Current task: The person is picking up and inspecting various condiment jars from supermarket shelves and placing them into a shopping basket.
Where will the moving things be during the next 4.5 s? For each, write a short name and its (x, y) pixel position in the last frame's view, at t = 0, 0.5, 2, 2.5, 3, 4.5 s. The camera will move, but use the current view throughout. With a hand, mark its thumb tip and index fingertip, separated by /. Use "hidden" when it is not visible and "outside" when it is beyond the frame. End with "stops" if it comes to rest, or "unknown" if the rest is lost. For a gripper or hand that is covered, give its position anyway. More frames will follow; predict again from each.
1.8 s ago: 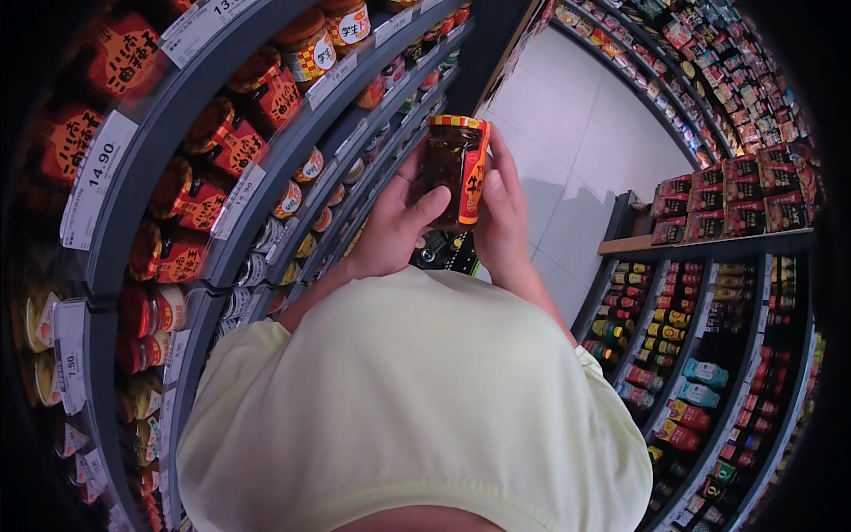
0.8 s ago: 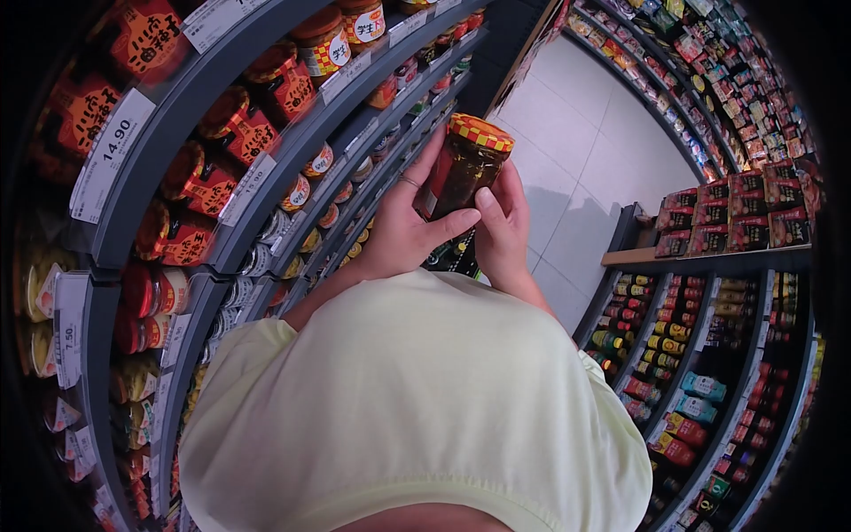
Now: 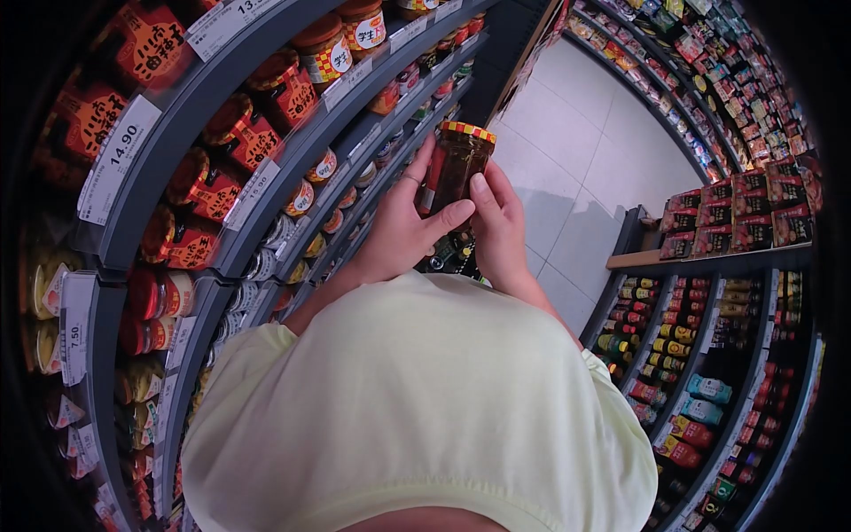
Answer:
dark sauce jar with red-yellow checkered lid: (456, 172) (458, 175) (462, 159) (461, 156) (483, 166) (463, 199)
left hand: (473, 207)/(436, 140) (470, 214)/(437, 154) (438, 218)/(447, 124) (462, 221)/(438, 131) (479, 222)/(493, 180) (459, 172)/(467, 140)
right hand: (478, 176)/(473, 153) (491, 173)/(459, 170) (475, 188)/(486, 144) (485, 175)/(491, 144) (524, 175)/(485, 157) (504, 171)/(449, 159)

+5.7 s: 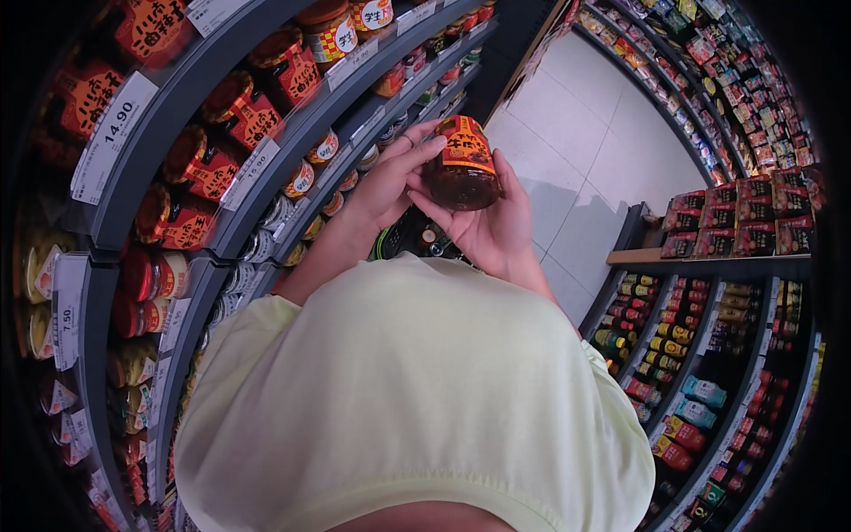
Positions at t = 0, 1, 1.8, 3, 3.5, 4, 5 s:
dark sauce jar with red-yellow checkered lid: (461, 164) (460, 202) (460, 230) (419, 231) (417, 228) (422, 219) (422, 219)
left hand: (439, 137)/(450, 124) (456, 190)/(447, 131) (455, 232)/(456, 235) (416, 238)/(411, 229) (416, 239)/(411, 230) (429, 250)/(424, 249) (327, 254)/(321, 243)
right hand: (503, 153)/(442, 145) (455, 212)/(452, 176) (444, 249)/(457, 239) (413, 239)/(422, 236) (415, 240)/(423, 233) (424, 253)/(424, 252) (332, 262)/(327, 255)

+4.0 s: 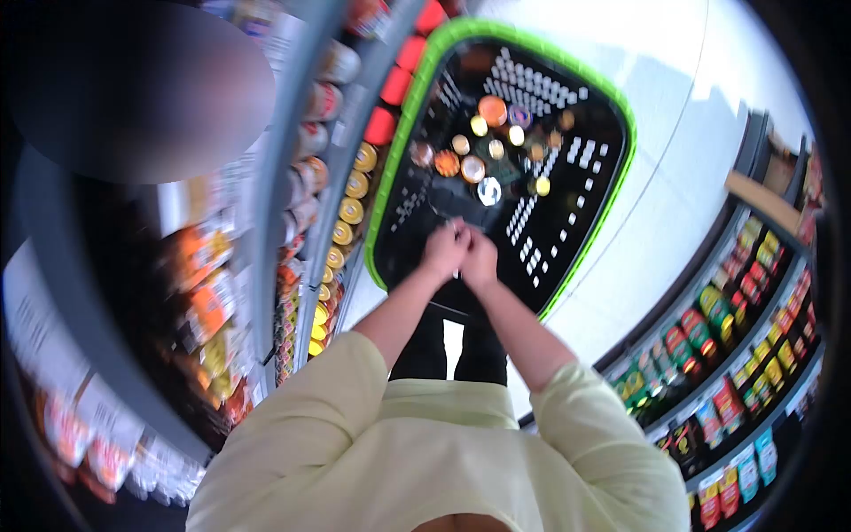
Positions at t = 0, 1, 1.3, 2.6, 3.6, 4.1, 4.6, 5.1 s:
left hand: (468, 233)/(461, 223) outside unknown
right hand: (461, 239)/(461, 232) outside unknown

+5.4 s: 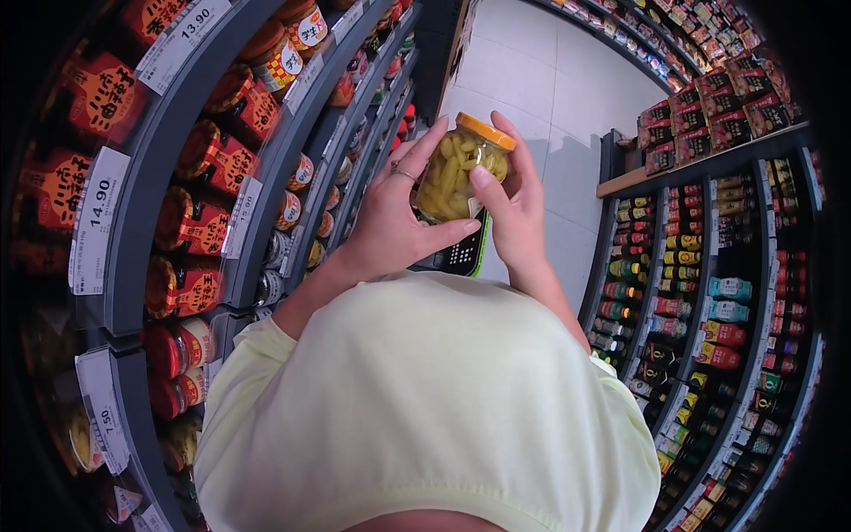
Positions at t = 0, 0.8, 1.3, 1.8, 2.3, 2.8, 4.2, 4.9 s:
pickled green pepper jar with orange lid: (464, 170) (499, 177) (502, 179) (500, 173) (489, 169) stops
left hand: (476, 227)/(446, 122) (503, 246)/(488, 136) (509, 242)/(491, 138) (508, 233)/(486, 135) (501, 225)/(471, 129) (501, 218)/(471, 133) (489, 226)/(467, 137) (502, 225)/(470, 130)
right hand: (474, 169)/(497, 118) (528, 167)/(513, 122) (538, 151)/(512, 122) (517, 177)/(512, 121) (507, 185)/(497, 126) (502, 181)/(490, 137) (495, 192)/(507, 128) (490, 185)/(518, 123)

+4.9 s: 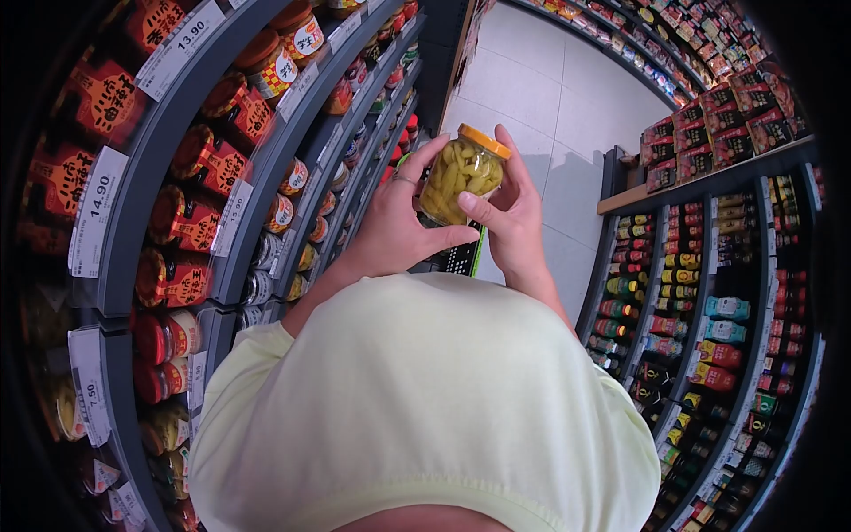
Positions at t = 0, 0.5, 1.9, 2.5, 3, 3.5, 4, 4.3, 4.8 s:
left hand: (476, 234)/(447, 139) (471, 219)/(442, 141) (453, 207)/(448, 145) (457, 200)/(444, 136) (457, 208)/(444, 136) (449, 197)/(445, 137) (452, 196)/(441, 132) (461, 212)/(440, 133) (462, 212)/(443, 135)
right hand: (462, 193)/(499, 132) (464, 186)/(496, 132) (517, 177)/(501, 127) (504, 167)/(505, 141) (515, 159)/(501, 129) (505, 165)/(486, 130) (490, 164)/(498, 128) (479, 168)/(495, 127) (475, 175)/(496, 126)

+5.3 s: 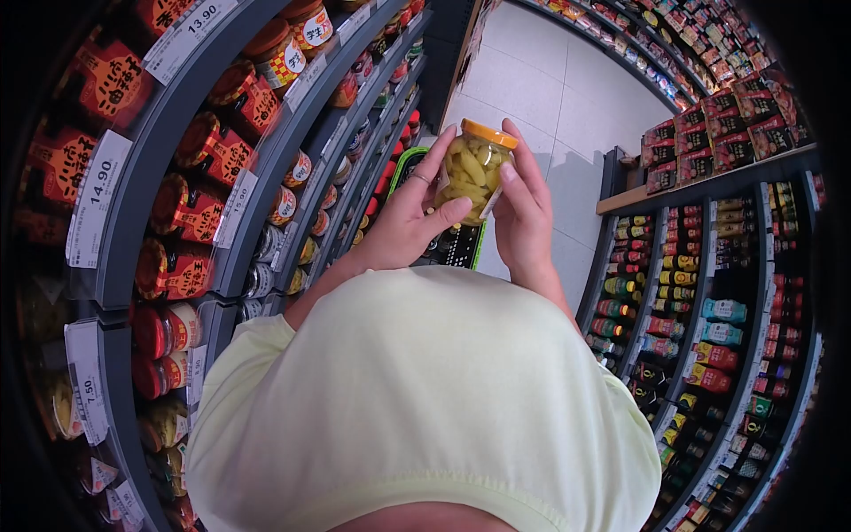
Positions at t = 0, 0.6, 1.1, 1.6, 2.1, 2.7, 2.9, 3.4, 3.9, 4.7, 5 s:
left hand: (473, 204)/(454, 127) (464, 197)/(442, 138) (467, 194)/(443, 144) (458, 194)/(450, 145) (475, 216)/(458, 145) (431, 181)/(469, 172) (417, 170)/(472, 173) (410, 160)/(480, 170) (408, 165)/(477, 173) (464, 217)/(446, 138) (450, 209)/(438, 139)
right hand: (509, 164)/(504, 127) (504, 153)/(487, 139) (512, 151)/(472, 150) (520, 153)/(484, 140) (497, 161)/(518, 129) (512, 164)/(508, 125) (508, 164)/(508, 124) (507, 165)/(508, 120) (499, 183)/(514, 127) (490, 188)/(517, 133) (498, 187)/(511, 135)

